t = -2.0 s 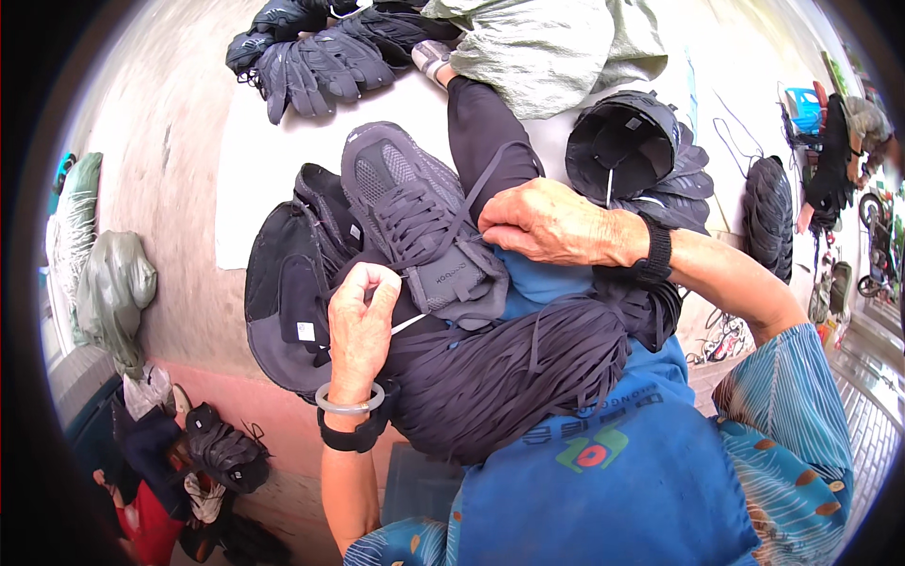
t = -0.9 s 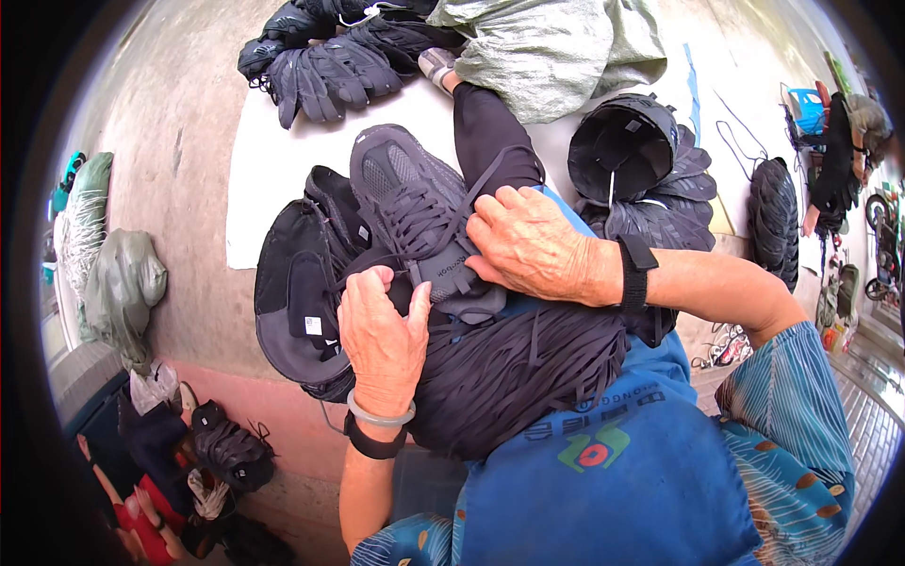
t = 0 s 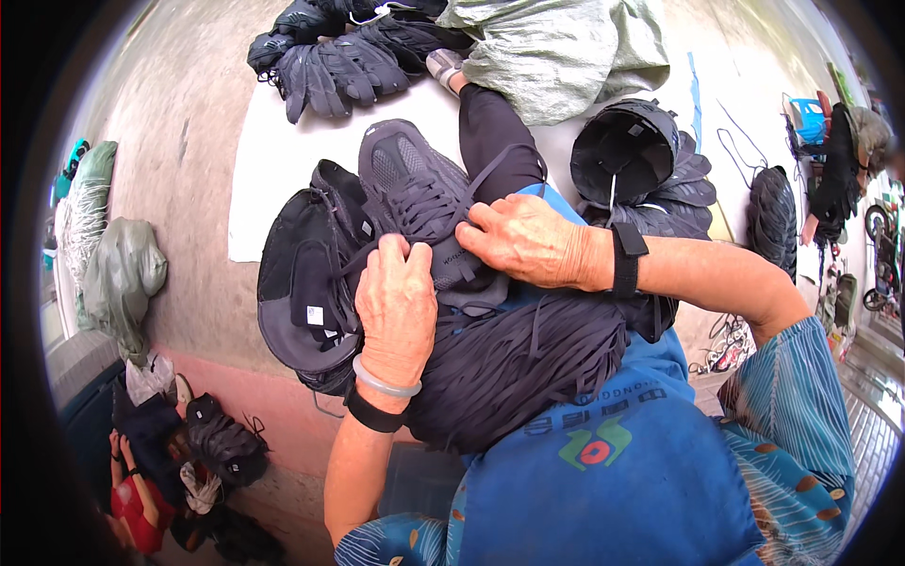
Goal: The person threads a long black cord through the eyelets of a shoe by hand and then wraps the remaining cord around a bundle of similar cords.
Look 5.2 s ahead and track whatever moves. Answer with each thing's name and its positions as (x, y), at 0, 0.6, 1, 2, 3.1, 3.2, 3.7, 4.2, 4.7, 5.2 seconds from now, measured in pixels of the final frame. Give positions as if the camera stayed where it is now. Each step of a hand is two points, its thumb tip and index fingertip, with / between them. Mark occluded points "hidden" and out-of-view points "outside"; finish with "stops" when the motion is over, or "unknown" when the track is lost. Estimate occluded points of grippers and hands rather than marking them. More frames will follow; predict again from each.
black shoelace: (434, 226) (404, 242) (402, 243) (441, 246) (448, 287) (448, 287) (432, 279) (433, 271) (437, 252) (443, 250)
left hand: (417, 264)/(420, 255) (333, 249)/(317, 246) (337, 281)/(321, 265) (291, 313)/(326, 329) (452, 302)/(476, 327) (449, 303)/(471, 326) (422, 302)/(448, 320) (424, 320)/(455, 338) (333, 318)/(356, 325) (335, 316)/(348, 312)
right hand: (485, 254)/(479, 237) (423, 213)/(425, 224) (444, 192)/(431, 212) (554, 177)/(533, 198) (515, 500)/(470, 497) (513, 499)/(473, 494) (506, 313)/(475, 290) (490, 305)/(477, 285) (619, 105)/(611, 146) (555, 175)/(551, 187)

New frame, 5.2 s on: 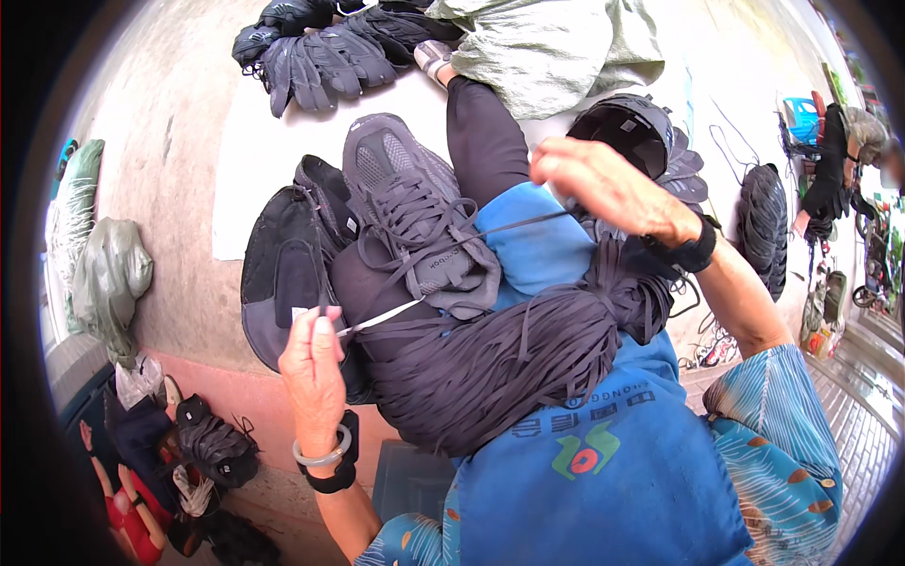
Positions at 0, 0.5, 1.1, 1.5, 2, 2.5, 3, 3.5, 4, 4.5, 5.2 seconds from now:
left hand: (320, 320)/(334, 315) (390, 293)/(386, 286) (384, 283)/(379, 276) (382, 278)/(383, 280) (386, 268)/(394, 281) (392, 270)/(400, 281) (398, 275)/(401, 281) (400, 275)/(399, 283) (394, 281)/(393, 288) (409, 300)/(387, 276) (389, 289)/(392, 270)
right hand: (548, 175)/(544, 186) (493, 236)/(496, 229) (470, 238)/(478, 224) (486, 229)/(490, 220) (489, 231)/(494, 225) (493, 232)/(498, 227) (490, 227)/(496, 227) (490, 231)/(496, 230) (483, 244)/(492, 237) (493, 252)/(500, 242) (473, 254)/(482, 243)

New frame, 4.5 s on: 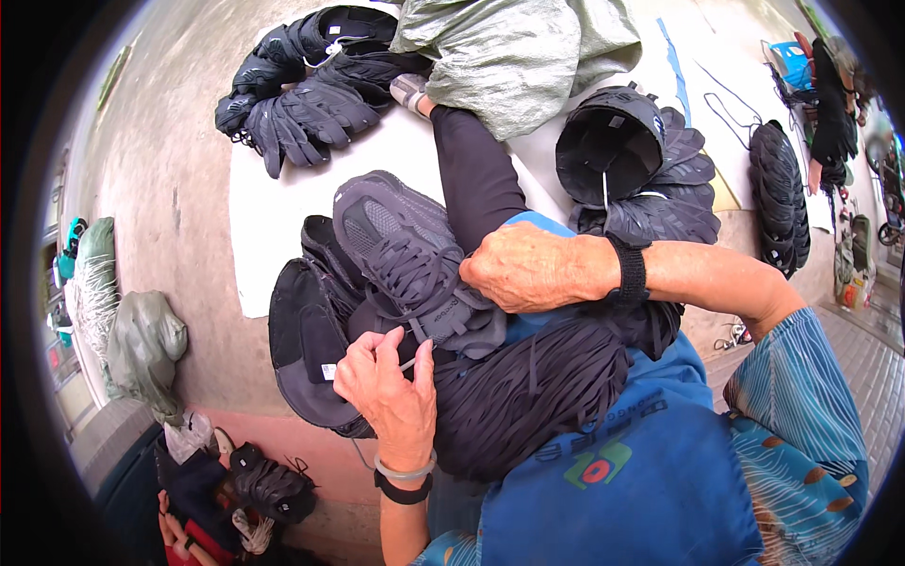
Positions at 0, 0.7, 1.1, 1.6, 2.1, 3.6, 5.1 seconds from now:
black shoelace: (427, 293) (425, 294) (423, 290) (431, 283) (429, 277) (412, 293) (405, 272)
left hand: (423, 349)/(397, 332) (404, 341)/(402, 323) (417, 338)/(416, 326) (448, 313)/(443, 309) (460, 298)/(450, 295) (346, 290)/(347, 288) (505, 332)/(475, 303)
right hand: (495, 291)/(501, 278) (475, 296)/(483, 284) (478, 311)/(485, 278) (483, 305)/(493, 287) (483, 307)/(491, 286) (429, 274)/(438, 262) (460, 242)/(446, 230)

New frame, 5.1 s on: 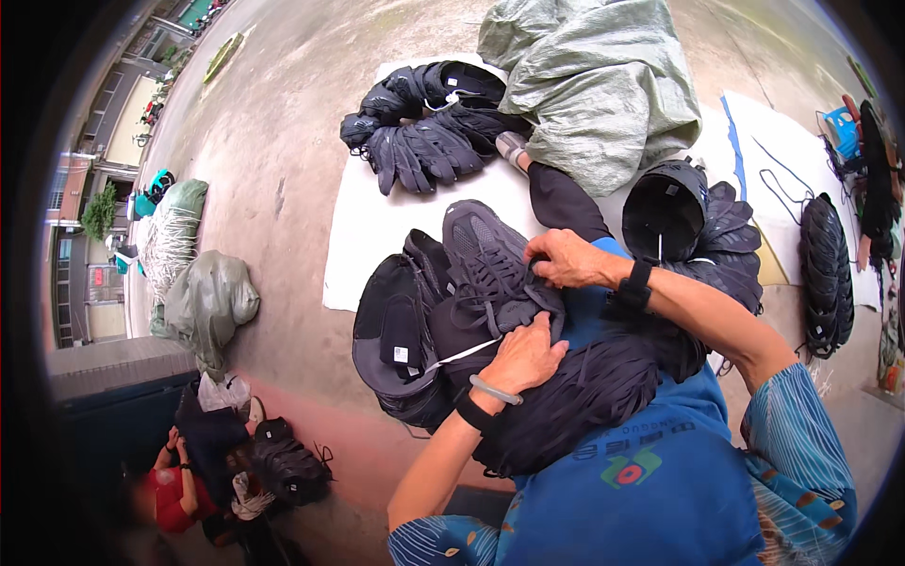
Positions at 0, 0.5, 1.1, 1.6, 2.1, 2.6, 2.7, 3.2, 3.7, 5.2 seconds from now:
gray mesh shoe upper: (496, 269) (506, 273) (488, 286) (478, 287) (495, 273) (495, 273) (495, 273) hidden hidden hidden
gray mesh shoe upper: (393, 325) (393, 325) (393, 325) (402, 327) (423, 328) (427, 337) (421, 334) (496, 262) (496, 268) (480, 268)
stack of dark shoe uppers: (426, 269) (426, 269) (426, 269) (424, 405) (386, 342) (379, 364) (379, 356) (419, 346) (393, 336) (393, 336)
left hand: (561, 345)/(541, 321) (554, 340)/(531, 335) (379, 327)/(366, 320) (381, 383)/(371, 360) (392, 407)/(376, 382) (441, 435)/(383, 405) (425, 416)/(376, 393) (389, 395)/(396, 397) (460, 311)/(439, 295) (460, 308)/(455, 293)
right hand: (538, 265)/(528, 255) (526, 241)/(534, 236) (498, 321)/(485, 314) (463, 308)/(465, 304) (409, 431)/(414, 417) (442, 431)/(434, 409) (433, 440)/(415, 417) (533, 306)/(512, 256) (541, 306)/(531, 250) (505, 306)/(520, 265)

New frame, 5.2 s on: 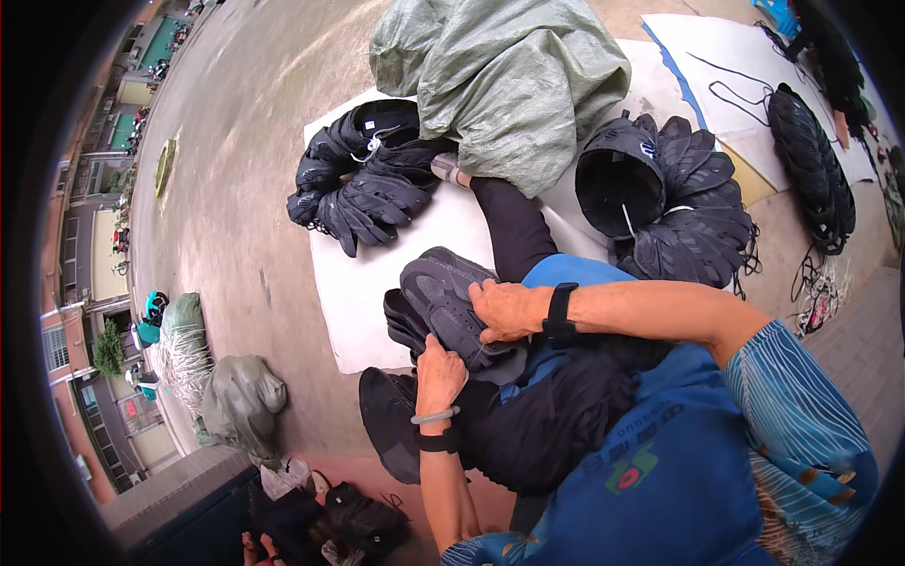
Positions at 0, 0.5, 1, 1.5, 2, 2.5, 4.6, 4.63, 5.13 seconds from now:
gray mesh shoe upper: (452, 308) (447, 305) (440, 308) (441, 314) (453, 318) (447, 313) (458, 362) stops
bundle of black shoelaces: (566, 403) (566, 403) (566, 403) (566, 403) (566, 403) (566, 403) (610, 333) (613, 332) (616, 325)
left hand: (446, 354)/(439, 340) (441, 338)/(432, 334) (434, 345)/(435, 329) (446, 351)/(449, 346) (466, 346)/(459, 341) (474, 342)/(433, 319) (619, 367)/(617, 321) (620, 367)/(619, 320) (609, 365)/(615, 320)
right hand: (483, 342)/(485, 297) (469, 345)/(468, 288) (475, 356)/(466, 295) (486, 350)/(466, 310) (502, 342)/(474, 306) (504, 333)/(476, 292) (661, 299)/(656, 295) (659, 297)/(653, 294) (647, 293)/(638, 292)

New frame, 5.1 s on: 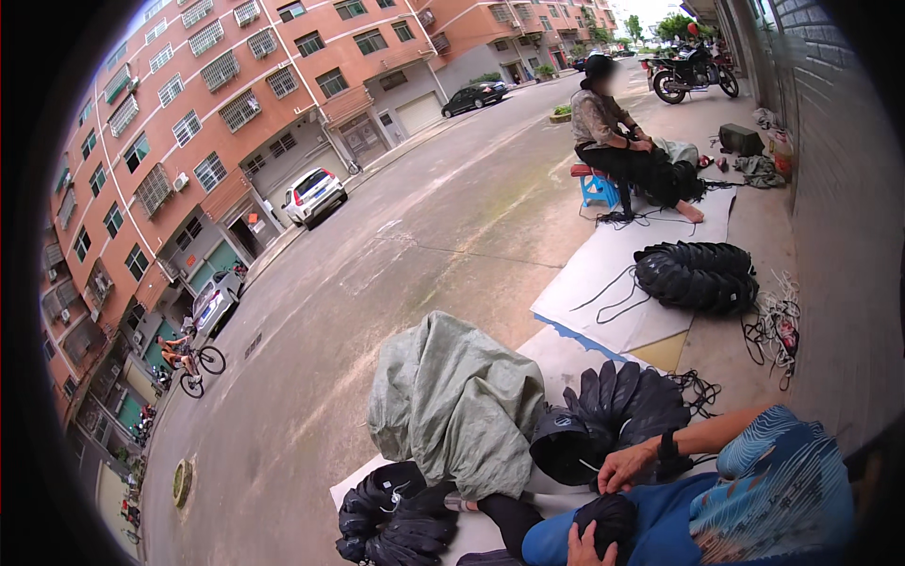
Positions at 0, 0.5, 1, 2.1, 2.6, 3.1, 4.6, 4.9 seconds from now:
bundle of black shoelaces: (608, 524) (603, 525) (610, 519) (625, 525) (584, 550) outside outside outside
black shoelace: hidden hidden (601, 484) (660, 349) (662, 355) (678, 370) (563, 528) (556, 515)
left hand: (613, 546)/(593, 520) (615, 541)/(587, 516) (617, 535)/(586, 511) (627, 548)/(602, 517) outside/(553, 547) outside outside outside
right hand: (611, 492)/(608, 497) (605, 494)/(606, 494) (606, 481)/(606, 484) (663, 201)/(662, 208) (680, 155)/(687, 154) (726, 146)/(735, 143) (585, 392)/(582, 391) outside

